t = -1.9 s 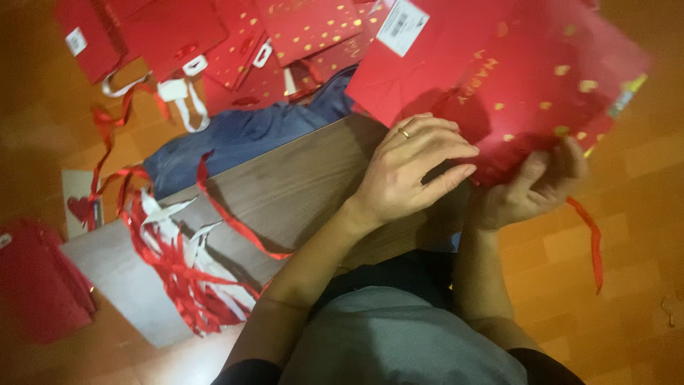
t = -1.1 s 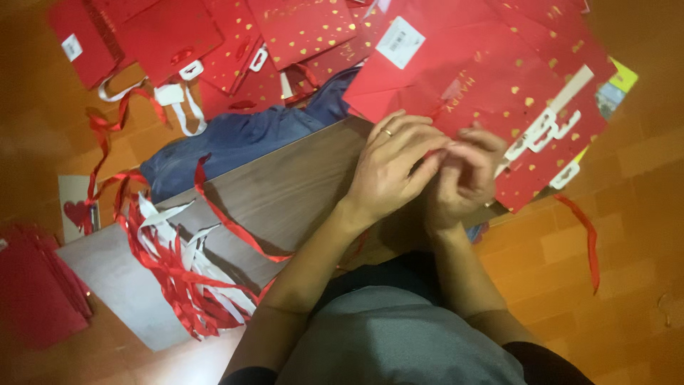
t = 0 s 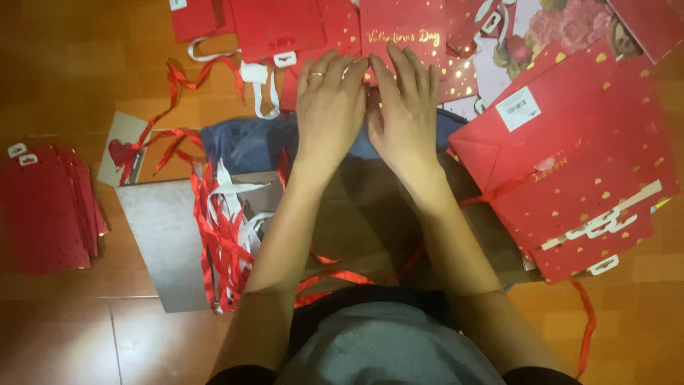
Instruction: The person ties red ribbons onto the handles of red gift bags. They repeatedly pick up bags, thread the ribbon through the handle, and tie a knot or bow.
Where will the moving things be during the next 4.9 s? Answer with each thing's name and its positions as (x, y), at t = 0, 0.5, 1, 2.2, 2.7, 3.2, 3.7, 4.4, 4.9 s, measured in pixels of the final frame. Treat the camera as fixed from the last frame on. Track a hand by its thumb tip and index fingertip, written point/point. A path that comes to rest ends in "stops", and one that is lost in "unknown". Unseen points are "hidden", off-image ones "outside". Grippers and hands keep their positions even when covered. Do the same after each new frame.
red Valentine's gift bag with gold hearts: hidden outside outside outside outside outside outside outside (300, 67)
bunch of red gift bags: hidden outside outside outside outside (296, 30) (301, 39) (295, 34) (316, 175)
red ribbon handle: hidden hidden hidden hidden hidden outside outside outside (397, 77)
left hand: (361, 85)/(363, 57) (356, 52)/(359, 17) (317, 16)/outside (311, 64)/(310, 16) (311, 57)/(314, 18) (309, 51)/(288, 2) (314, 79)/(303, 23) (321, 69)/outside (359, 206)/(338, 113)
right hand: (377, 100)/(377, 56) (364, 60)/(372, 10) (328, 11)/outside (316, 11)/outside outside outside outside outside (380, 117)/(368, 114)

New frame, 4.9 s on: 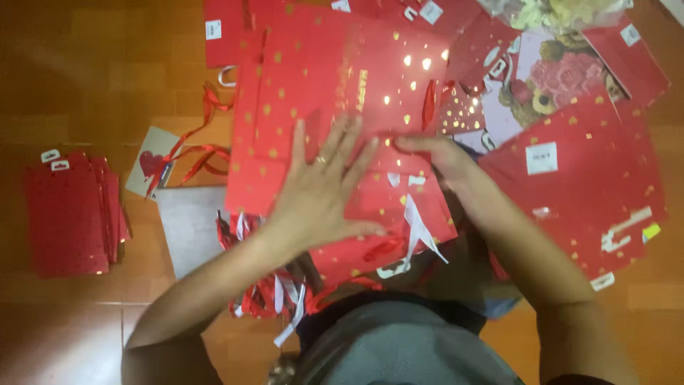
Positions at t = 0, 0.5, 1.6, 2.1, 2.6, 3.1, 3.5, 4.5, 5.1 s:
red Valentine's gift bag with gold hearts: (351, 88) (371, 185) (382, 151) (392, 147) (386, 146) (379, 140) (374, 141) (385, 146) (368, 138)
bunch of red gift bags: (342, 198) (375, 252) (368, 237) stops
red ribbon handle: (429, 104) (427, 160) (413, 155) (404, 164) (410, 180) (381, 134) (382, 140) (408, 152) (398, 142)
left hand: (385, 234)/(371, 135) (430, 241)/(412, 165) (416, 168)/(403, 152) (413, 170)/(406, 165) (390, 187)/(395, 188) (428, 166)/(395, 104) (408, 151)/(396, 126) (432, 192)/(424, 154) (407, 155)/(396, 156)
right hand: (402, 142)/(388, 137) (411, 197)/(401, 167) (431, 157)/(427, 146) (407, 184)/(416, 146) (400, 185)/(408, 148) (407, 176)/(415, 128) (420, 159)/(427, 125) (433, 154)/(435, 134) (424, 164)/(422, 150)

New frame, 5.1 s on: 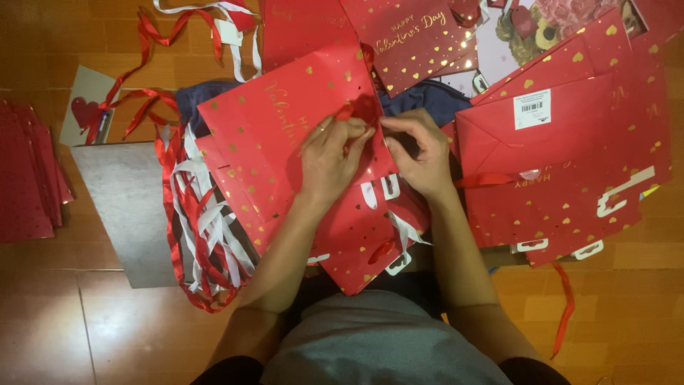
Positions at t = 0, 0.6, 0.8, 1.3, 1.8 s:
red ribbon handle: (358, 115) (365, 128) (366, 130) (368, 136) (368, 136)
left hand: (369, 130)/(356, 133) (372, 139)/(359, 139) (375, 143)/(363, 143) (370, 152)/(370, 139) (368, 148)/(368, 138)

